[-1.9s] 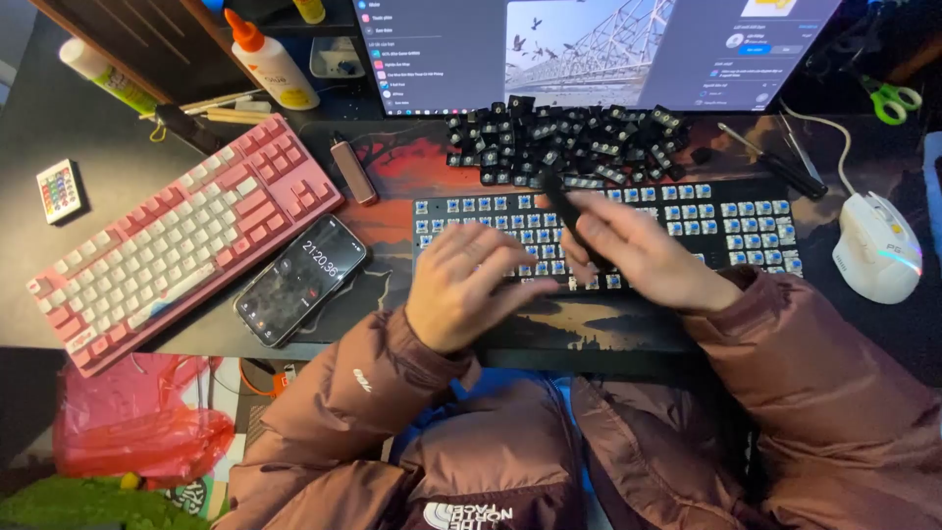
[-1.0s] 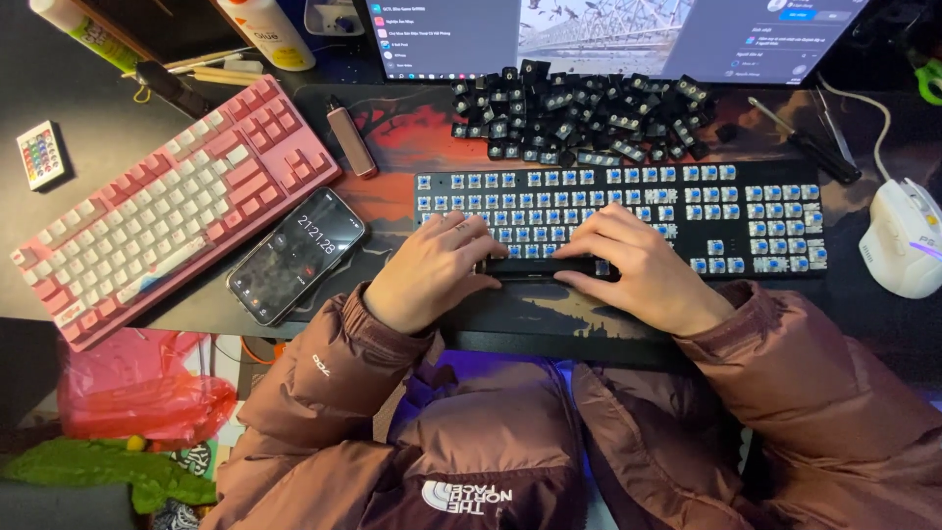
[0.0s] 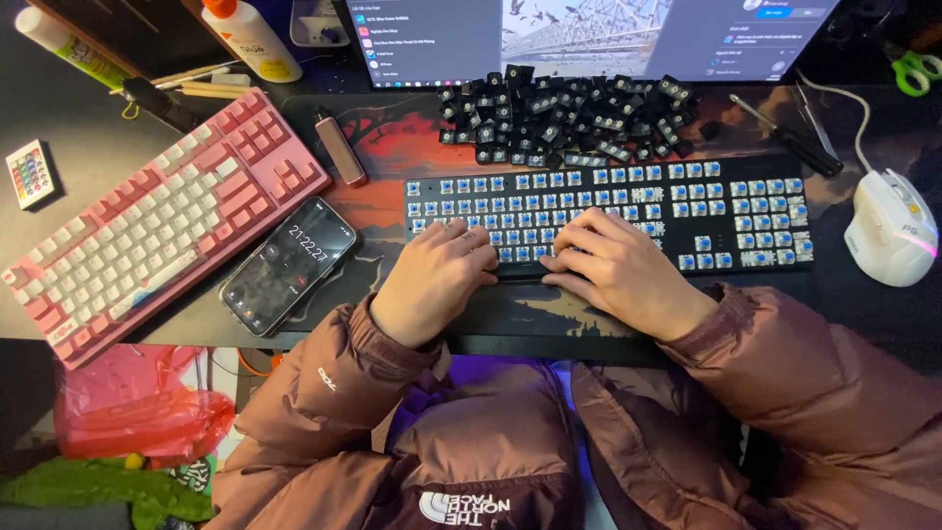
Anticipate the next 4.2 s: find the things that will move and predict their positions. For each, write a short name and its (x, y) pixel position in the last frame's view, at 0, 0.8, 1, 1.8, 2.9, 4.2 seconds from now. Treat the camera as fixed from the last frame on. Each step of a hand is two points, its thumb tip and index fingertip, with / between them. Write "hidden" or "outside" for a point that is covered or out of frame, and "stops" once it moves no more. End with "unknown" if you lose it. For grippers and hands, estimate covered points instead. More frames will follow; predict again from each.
small black keycap: hidden hidden (586, 156) (608, 250) (599, 243) (592, 251)
left hand: (498, 268)/(487, 268) (558, 282)/(560, 262) stops
right hand: (548, 274)/(561, 270) (549, 161)/(567, 153) (559, 171)/(575, 161) (593, 261)/(605, 246) (592, 251)/(603, 250) (580, 101)/(560, 68)

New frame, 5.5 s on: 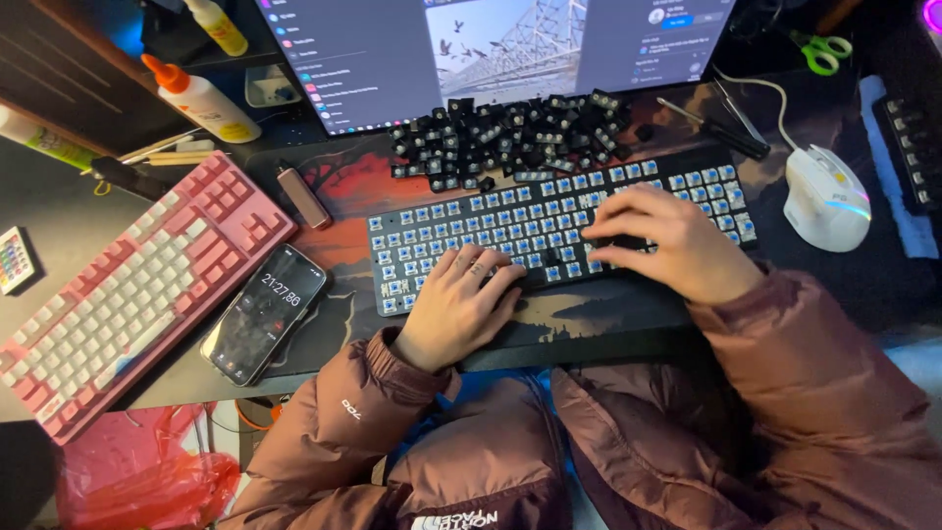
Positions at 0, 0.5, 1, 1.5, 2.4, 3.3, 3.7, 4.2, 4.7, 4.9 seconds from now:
black modifier keycap: (599, 243) (597, 265) stops
wide black shift keycap: hidden hidden hidden hidden hidden (577, 152) (597, 245) (598, 245) (607, 246) (594, 242)
right hand: (593, 252)/(592, 235) (589, 279)/(595, 261) (599, 267)/(600, 258) (602, 270)/(601, 266) (487, 139)/(486, 125) (580, 157)/(559, 128) (600, 256)/(596, 236) (610, 252)/(598, 249) (611, 253)/(599, 228) (596, 251)/(583, 229)

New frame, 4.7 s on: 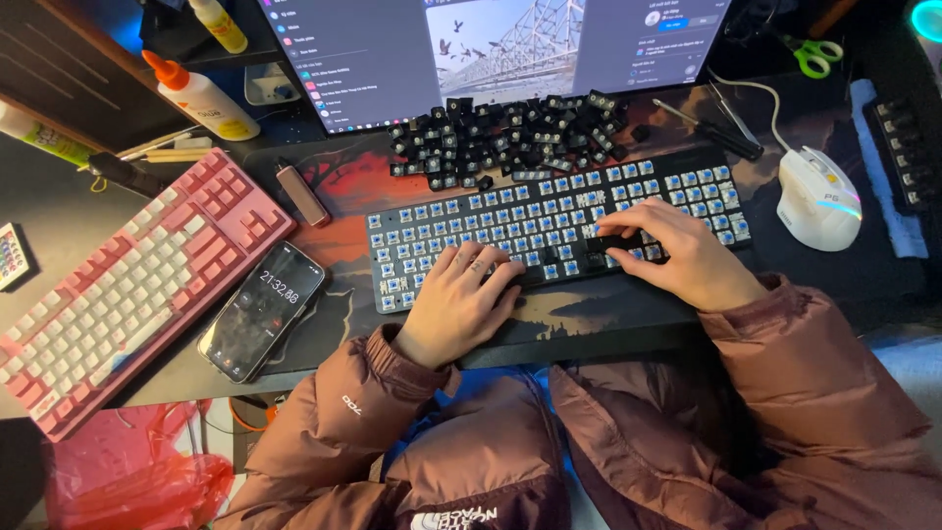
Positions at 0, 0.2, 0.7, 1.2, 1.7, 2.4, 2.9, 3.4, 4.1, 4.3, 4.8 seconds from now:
wide black shift keycap: (606, 243) (594, 239) (394, 280) (389, 284) (393, 278) (402, 284) stops
white wired gaming mouse: (820, 200) (820, 200) (820, 200) (820, 200) (820, 200) (809, 187) (809, 192) (805, 188) (794, 194) (797, 191) (802, 193)
left hand: (516, 284)/(519, 269) (513, 282)/(516, 268) (349, 234)/(352, 225) (376, 291)/(372, 278) (376, 292)/(370, 279) (419, 277)/(394, 273) (421, 284)/(393, 271) (429, 266)/(390, 271) (424, 254)/(385, 271) stops
right hand: (610, 250)/(599, 224) (596, 248)/(583, 226) (403, 284)/(400, 280) (398, 290)/(396, 285) (404, 300)/(406, 291) (779, 188)/(801, 152) (799, 203)/(796, 166) (792, 197)/(797, 158) (785, 206)/(780, 172) (786, 200)/(785, 167) (792, 199)/(792, 166)

